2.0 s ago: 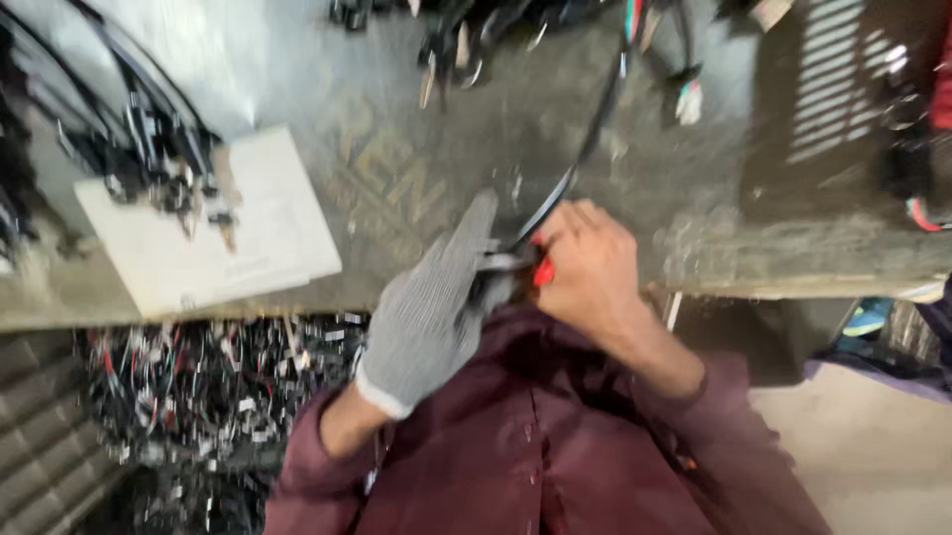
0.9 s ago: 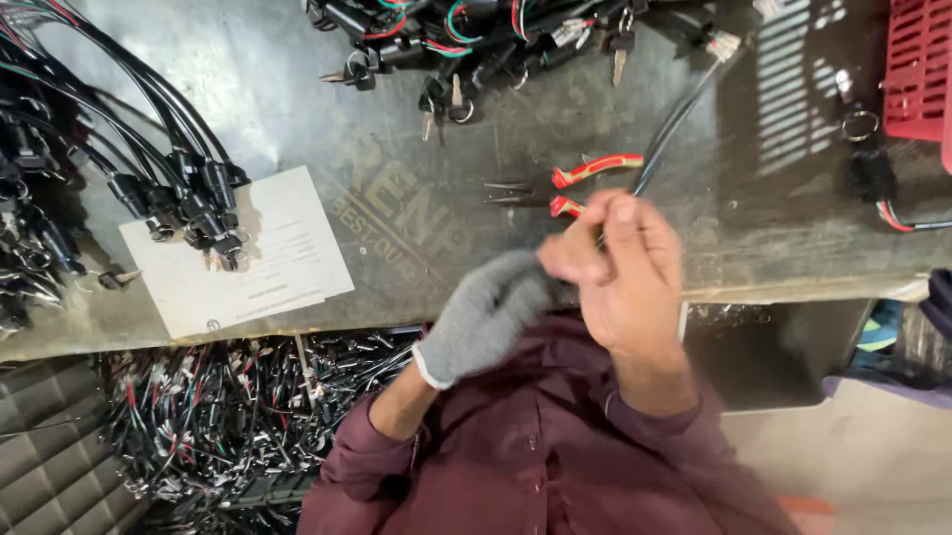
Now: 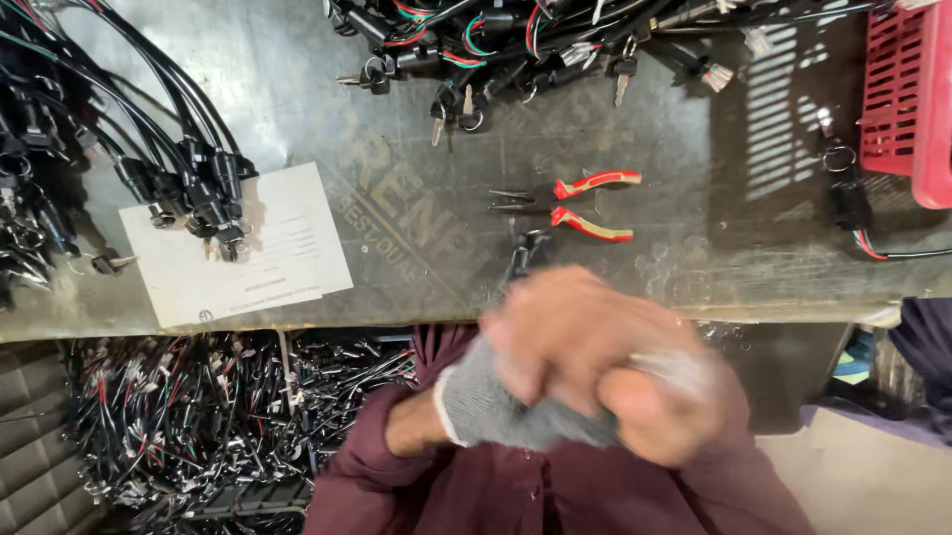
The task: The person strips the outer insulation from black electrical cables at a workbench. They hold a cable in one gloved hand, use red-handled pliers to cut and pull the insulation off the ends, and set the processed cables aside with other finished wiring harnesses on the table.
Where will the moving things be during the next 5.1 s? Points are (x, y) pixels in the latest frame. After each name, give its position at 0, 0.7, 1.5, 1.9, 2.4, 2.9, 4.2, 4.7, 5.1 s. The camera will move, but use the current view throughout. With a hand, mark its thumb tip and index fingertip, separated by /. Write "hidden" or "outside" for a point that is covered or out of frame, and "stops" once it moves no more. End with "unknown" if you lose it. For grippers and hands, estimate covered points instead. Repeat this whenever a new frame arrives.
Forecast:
red and yellow pliers: (567, 204) (567, 204) (567, 204) (567, 204) (567, 204) (567, 204) (560, 272) (564, 297) (551, 289)
black ignition switch cable: (558, 305) (466, 198) (381, 224) (424, 196) (428, 213) (444, 173) (557, 197) (566, 192) (547, 191)
left hand: (569, 412)/(584, 336) (494, 282)/(510, 265) (523, 297)/(478, 236) (520, 288)/(492, 220) (525, 318)/(532, 273) (511, 272)/(508, 250) (525, 320)/(496, 236) (499, 305)/(489, 253) (520, 337)/(513, 259)
right hand: (659, 376)/(577, 361) (557, 257)/(540, 242) (548, 295)/(527, 255) (532, 276)/(526, 258) (518, 305)/(525, 302) (533, 253)/(531, 233) (519, 280)/(548, 254) (556, 300)/(567, 276) (536, 292)/(548, 269)

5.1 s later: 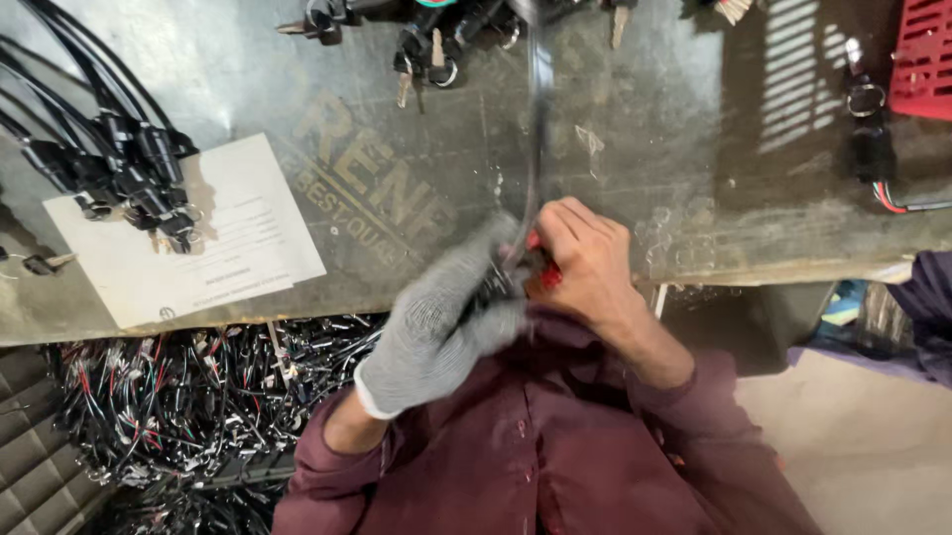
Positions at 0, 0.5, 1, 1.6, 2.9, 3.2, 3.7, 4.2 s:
red and yellow pliers: (543, 260) (548, 182) (571, 157) stops
black ignition switch cable: (535, 163) (300, 241) (147, 72) stops
black ignition switch cable: hidden hidden hidden (529, 181) (589, 255) (364, 198) (329, 278) (338, 276)
left hand: (511, 319)/(500, 236) (350, 243)/(321, 199) (384, 176)/(327, 123) (468, 255)/(491, 243) (522, 280)/(523, 255) (453, 234)/(446, 193) (501, 274)/(472, 234) (500, 267)/(477, 229)
right hand: (526, 263)/(539, 239) (518, 217)/(551, 147) (557, 18)/outside (473, 260)/(478, 224) (836, 136)/(707, 147) (499, 255)/(482, 222) (516, 257)/(510, 222) (515, 254)/(508, 244)

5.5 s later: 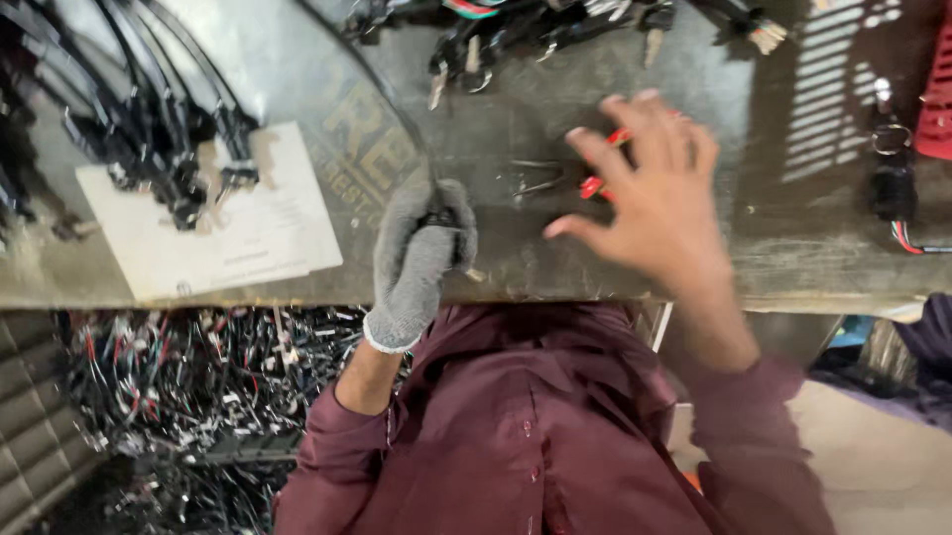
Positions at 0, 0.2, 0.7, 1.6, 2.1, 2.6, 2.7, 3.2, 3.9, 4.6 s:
red and yellow pliers: (589, 178) (603, 179) (547, 264) (560, 276) (543, 264) (543, 269) (544, 265) (550, 252) (581, 172) (581, 172)
black ignition switch cable: (399, 116) (450, 124) (604, 183) (564, 162) (571, 181) (591, 166) (577, 159) (611, 177) (234, 137) (234, 137)
left hand: (442, 238)/(446, 194) (466, 261)/(474, 227) (514, 328)/(490, 242) (501, 289)/(483, 240) (511, 316)/(503, 233) (502, 295)/(482, 207) (505, 295)/(487, 202) (504, 323)/(492, 256) (468, 204)/(450, 141) (482, 275)/(504, 272)
right hand: (542, 241)/(573, 155) (581, 208)/(607, 158) (527, 258)/(534, 235) (538, 279)/(559, 254) (507, 265)/(533, 246) (519, 278)/(535, 246) (522, 269)/(542, 245) (517, 239)/(541, 218) outside (519, 251)/(498, 243)

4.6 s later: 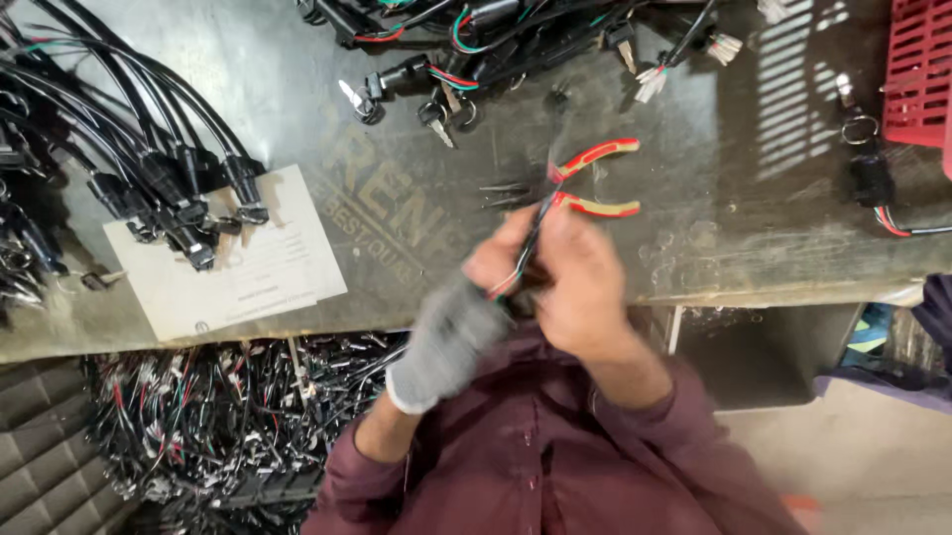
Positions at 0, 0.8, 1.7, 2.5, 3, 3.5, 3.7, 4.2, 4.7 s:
red and yellow pliers: (567, 186) (567, 186) (567, 186) (567, 186) (567, 186) (567, 186) (567, 186) (567, 186) (610, 221)
black ignition switch cable: (535, 230) (452, 310) (444, 200) (387, 271) (406, 231) (379, 228) (367, 330) (410, 154) (525, 185)
left hand: (480, 292)/(502, 287) (421, 300)/(449, 297) (450, 246)/(470, 217) (476, 277)/(469, 249) (493, 295)/(492, 247) (513, 300)/(516, 250) (510, 352)/(518, 326) (465, 263)/(466, 214) (492, 304)/(504, 265)
right hand: (513, 265)/(493, 260) (510, 319)/(514, 304) (508, 222)/(499, 173) (534, 276)/(519, 242) (534, 272)/(521, 236) (525, 282)/(510, 279) (522, 325)/(494, 312) (490, 273)/(498, 227) (561, 241)/(559, 214)

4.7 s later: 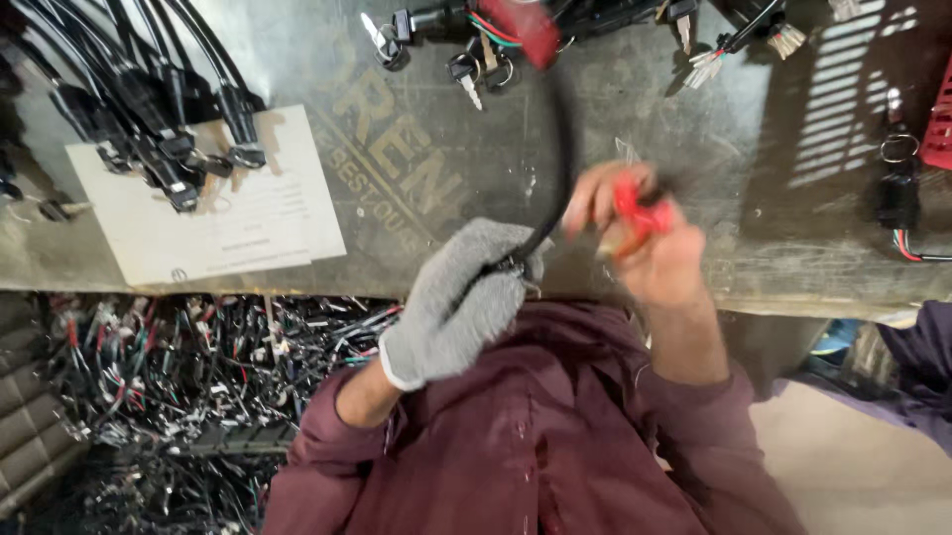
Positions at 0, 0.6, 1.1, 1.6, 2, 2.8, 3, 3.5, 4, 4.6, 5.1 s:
red and yellow pliers: (635, 211) (556, 253) (563, 276) (543, 265) (563, 270) (588, 160) stops
black ignition switch cable: (565, 163) (592, 174) (590, 153) (599, 153) (632, 188) (208, 31) stops
black ignition switch cable: hidden hidden hidden hidden hidden hidden outside (620, 148) (545, 196) (441, 273) (615, 384)
left hand: (505, 285)/(522, 245) (517, 339)/(499, 233) (501, 290)/(484, 234) (497, 271)/(489, 213) (526, 333)/(538, 244) (344, 188)/(269, 129) (450, 187)/(426, 119) (470, 294)/(499, 221) (501, 263)/(516, 235) (464, 280)/(494, 254) (586, 387)/(602, 354)
right hand: (577, 225)/(579, 197) (517, 254)/(542, 240) (554, 275)/(564, 254) (522, 277)/(530, 247) (495, 253)/(536, 233) (536, 23)/outside (548, 32)/(553, 16) (615, 175)/(638, 165) (475, 303)/(479, 287) (520, 314)/(548, 272) outside/(858, 526)

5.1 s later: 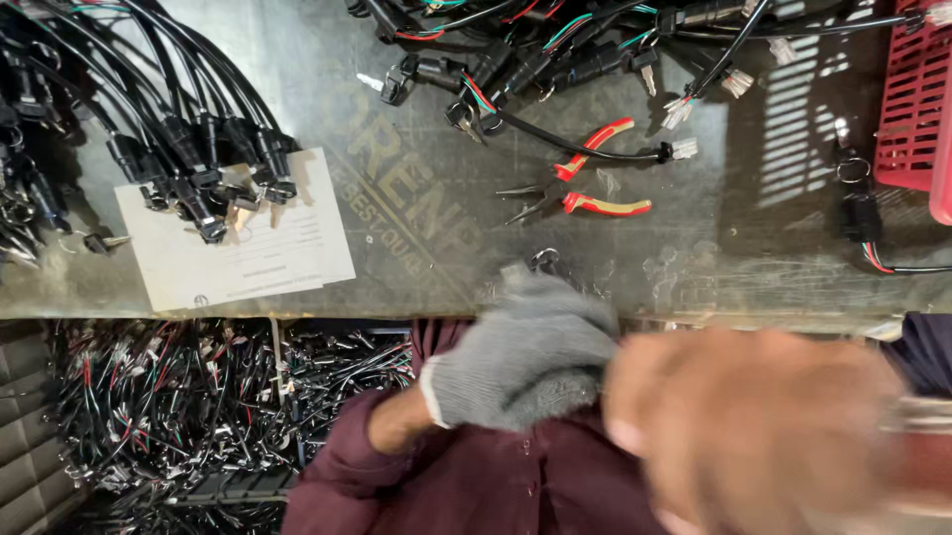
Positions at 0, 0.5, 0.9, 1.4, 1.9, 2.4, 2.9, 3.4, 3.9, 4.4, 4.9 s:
red and yellow pliers: (573, 186) (573, 186) (573, 186) (573, 186) (573, 186) (573, 186) (575, 184) (525, 263) (529, 275) (544, 292) (525, 283)
black ignition switch cable: (602, 379) (416, 218) (367, 264) (380, 221) (382, 224) (418, 202) (431, 155) (549, 186) (502, 193) (526, 189) (517, 183)
black switch cable with silver key: (521, 125) (521, 125) (521, 125) (521, 125) (521, 125) (521, 125) (546, 106) (536, 117) stops
left hand: (581, 395)/(593, 360) (472, 258)/(471, 225) (473, 274)/(463, 246) (485, 274)/(475, 247) (509, 296)/(514, 255) (502, 291)/(509, 280) (466, 262)/(473, 235) (471, 315)/(469, 275) (506, 320)/(464, 235) (479, 309)/(472, 251) (476, 308)/(469, 240)
right hand: outside/(826, 485) (497, 290)/(479, 247) (509, 294)/(496, 254) (509, 280)/(507, 240) (527, 286)/(510, 272) (507, 306)/(490, 279) (561, 225)/(582, 159) (522, 278)/(518, 258) (521, 286)/(526, 260) (535, 297)/(545, 271) (509, 305)/(522, 274)

